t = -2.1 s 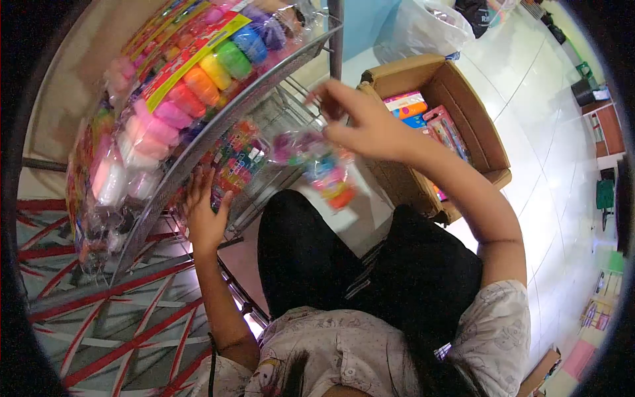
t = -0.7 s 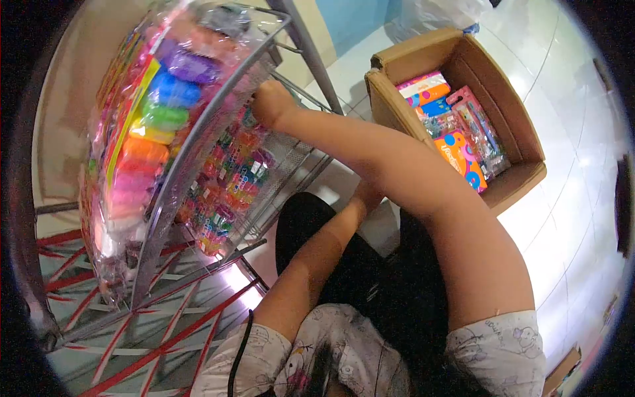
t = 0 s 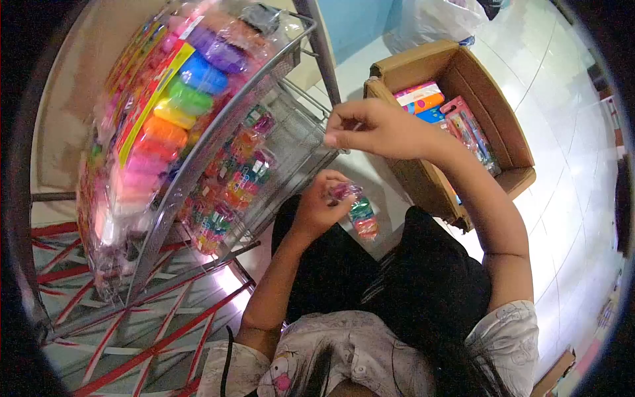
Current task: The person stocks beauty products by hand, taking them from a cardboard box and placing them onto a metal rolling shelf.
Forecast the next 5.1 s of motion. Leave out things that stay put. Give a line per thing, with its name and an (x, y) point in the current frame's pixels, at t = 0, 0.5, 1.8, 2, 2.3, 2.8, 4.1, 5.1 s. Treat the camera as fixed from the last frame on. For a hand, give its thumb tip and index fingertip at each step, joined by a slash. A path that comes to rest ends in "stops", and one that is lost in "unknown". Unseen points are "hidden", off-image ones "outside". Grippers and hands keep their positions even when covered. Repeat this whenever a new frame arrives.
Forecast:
clear packet of small colorful items: (358, 209) (259, 118) (258, 91) (254, 94) (255, 112) (289, 102) (276, 91) (274, 94)
bunch of clear packets of colorful items: (439, 133) (439, 133) (439, 133) (439, 133) (439, 133) (439, 133) (439, 133) (457, 140)
left hand: (351, 195)/(343, 179) (240, 128)/(229, 119) (261, 132)/(248, 110) (263, 132)/(248, 110) (265, 123)/(243, 98) (287, 112)/(289, 86) (281, 98)/(258, 75) (283, 99)/(260, 77)
right hand: (326, 149)/(333, 146) (274, 128)/(274, 96) (270, 108)/(272, 103) (263, 106)/(266, 103) (258, 96)/(254, 91) (317, 161)/(313, 151) (435, 119)/(429, 102) (462, 164)/(470, 156)

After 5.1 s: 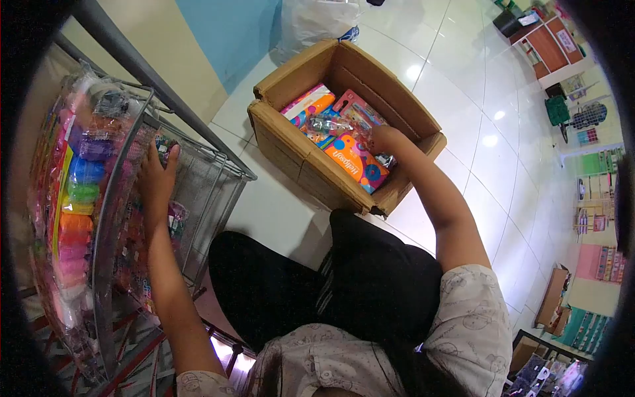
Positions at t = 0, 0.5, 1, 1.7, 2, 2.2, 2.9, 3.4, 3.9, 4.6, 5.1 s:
clear packet of small colorful items: (164, 149) (162, 148) (164, 148) (157, 179) (157, 179) (157, 179) hidden hidden hidden hidden hidden
bunch of clear packets of colorful items: (355, 133) (354, 132) (371, 132) (323, 131) (342, 107) (329, 105) (188, 190) (181, 184) (185, 180) (186, 180) (171, 171)
left hand: (176, 150)/(153, 133) (177, 149)/(155, 135) (177, 149)/(155, 136) (141, 162)/(137, 158) (205, 205)/(210, 192) (268, 213)/(260, 185) (159, 189)/(155, 185) (195, 210)/(172, 193) (192, 213)/(179, 194) (174, 252)/(152, 221) (175, 246)/(145, 222)
right hand: (368, 153)/(375, 143) (364, 148)/(373, 144) (352, 119)/(356, 116) (321, 138)/(331, 136) (339, 106)/(338, 108) (336, 115)/(326, 112) (193, 166)/(188, 156) (203, 189)/(184, 170) (214, 176)/(207, 168) (207, 195)/(193, 171) (188, 223)/(169, 200)

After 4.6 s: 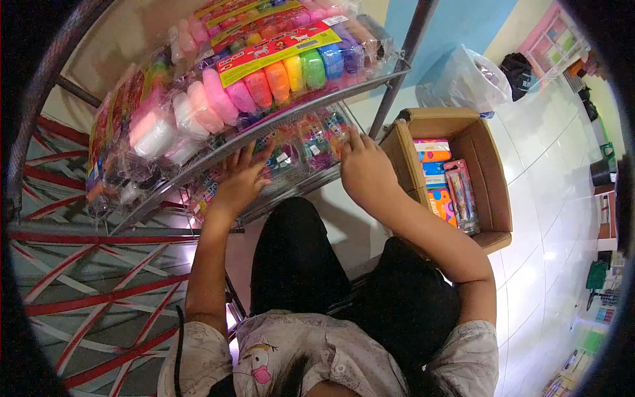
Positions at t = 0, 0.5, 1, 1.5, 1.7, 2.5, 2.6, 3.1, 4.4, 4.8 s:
bunch of clear packets of colorful items: (323, 137) (311, 120) (321, 135) stops
pink toothbrush and toothpaste pack: (461, 196) (461, 196) (461, 196) (473, 200) (473, 195) (510, 184) (526, 179) outside outside (406, 0)
yellow toothbrush and toothpaste pack: hidden hidden hidden hidden hidden hidden hidden (390, 166) (180, 294) (159, 249)
pink toothbrush and toothpaste pack: hidden hidden hidden hidden hidden hidden hidden hidden (173, 261) (183, 248)
left hand: (265, 182)/(271, 143) (269, 178)/(261, 140) (275, 180)/(271, 139) (275, 177)/(271, 138) (276, 176)/(272, 138) (385, 242)/(395, 198) (435, 257)/(435, 186) (365, 250)/(396, 225) outside/(200, 271) (191, 317)/(176, 248)
right hand: (342, 160)/(342, 135) (304, 169)/(298, 140) (444, 160)/(450, 159) (446, 198)/(465, 194) (448, 196)/(463, 192) (485, 199)/(499, 176) (480, 208)/(498, 173) (418, 390)/(383, 274) (377, 167)/outside (225, 277)/(233, 225)

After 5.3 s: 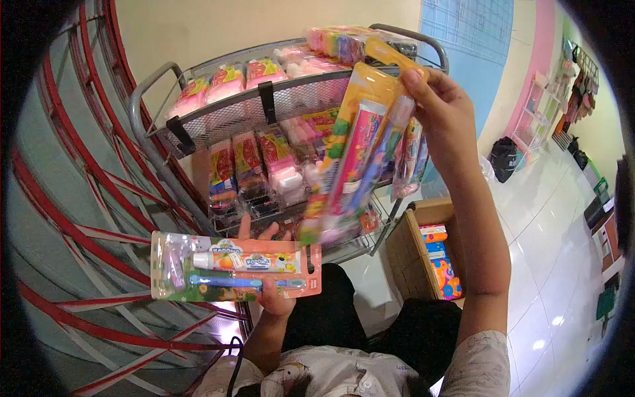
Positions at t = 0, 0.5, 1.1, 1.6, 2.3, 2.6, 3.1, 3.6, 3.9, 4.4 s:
pink toothbrush and toothpaste pack: (236, 268) (236, 254) (184, 270) (229, 270) (203, 186) (216, 196) (222, 207) stops
orange dotted tissue pack: (449, 281) (449, 281) (449, 281) (449, 281) (449, 281) (449, 281) (449, 281) (444, 275) (447, 275) (425, 255)
left hand: (268, 276)/(241, 226) (261, 266)/(219, 236) (197, 281)/(169, 249) (235, 283)/(222, 227) (271, 261)/(276, 222) (292, 260)/(297, 239) (332, 261)/(335, 251) (390, 265)/(393, 261) (392, 273)/(396, 271) (408, 269)/(397, 253)
right hand: (409, 75)/(400, 76) (375, 79)/(372, 76) (378, 83)/(377, 81) (367, 143)/(387, 111) (209, 139)/(213, 137) (223, 157)/(225, 152) (440, 222)/(438, 221) (430, 278)/(446, 260) (439, 276)/(449, 266) (425, 243)/(424, 247)

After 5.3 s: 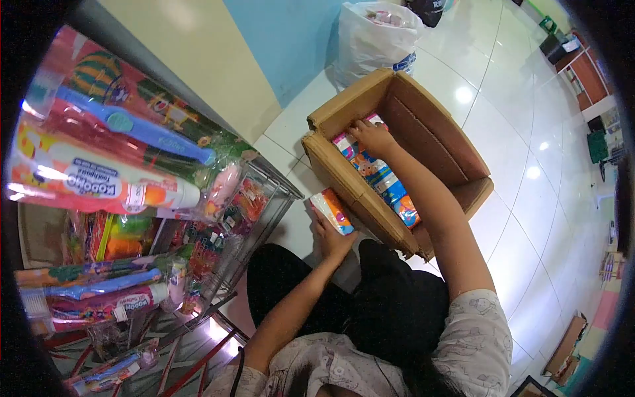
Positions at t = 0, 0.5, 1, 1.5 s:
orange dotted tissue pack: (331, 212) (280, 228) (267, 198) (271, 191)
orange dotted tissue pack: (359, 133) (358, 142) (396, 146) (361, 234)
left hand: (355, 232)/(313, 207) (265, 244)/(266, 222) (255, 193)/(239, 186) (267, 223)/(267, 213)
right hand: (361, 147)/(353, 132) (368, 142)/(359, 126) (397, 147)/(405, 124) (377, 220)/(361, 202)

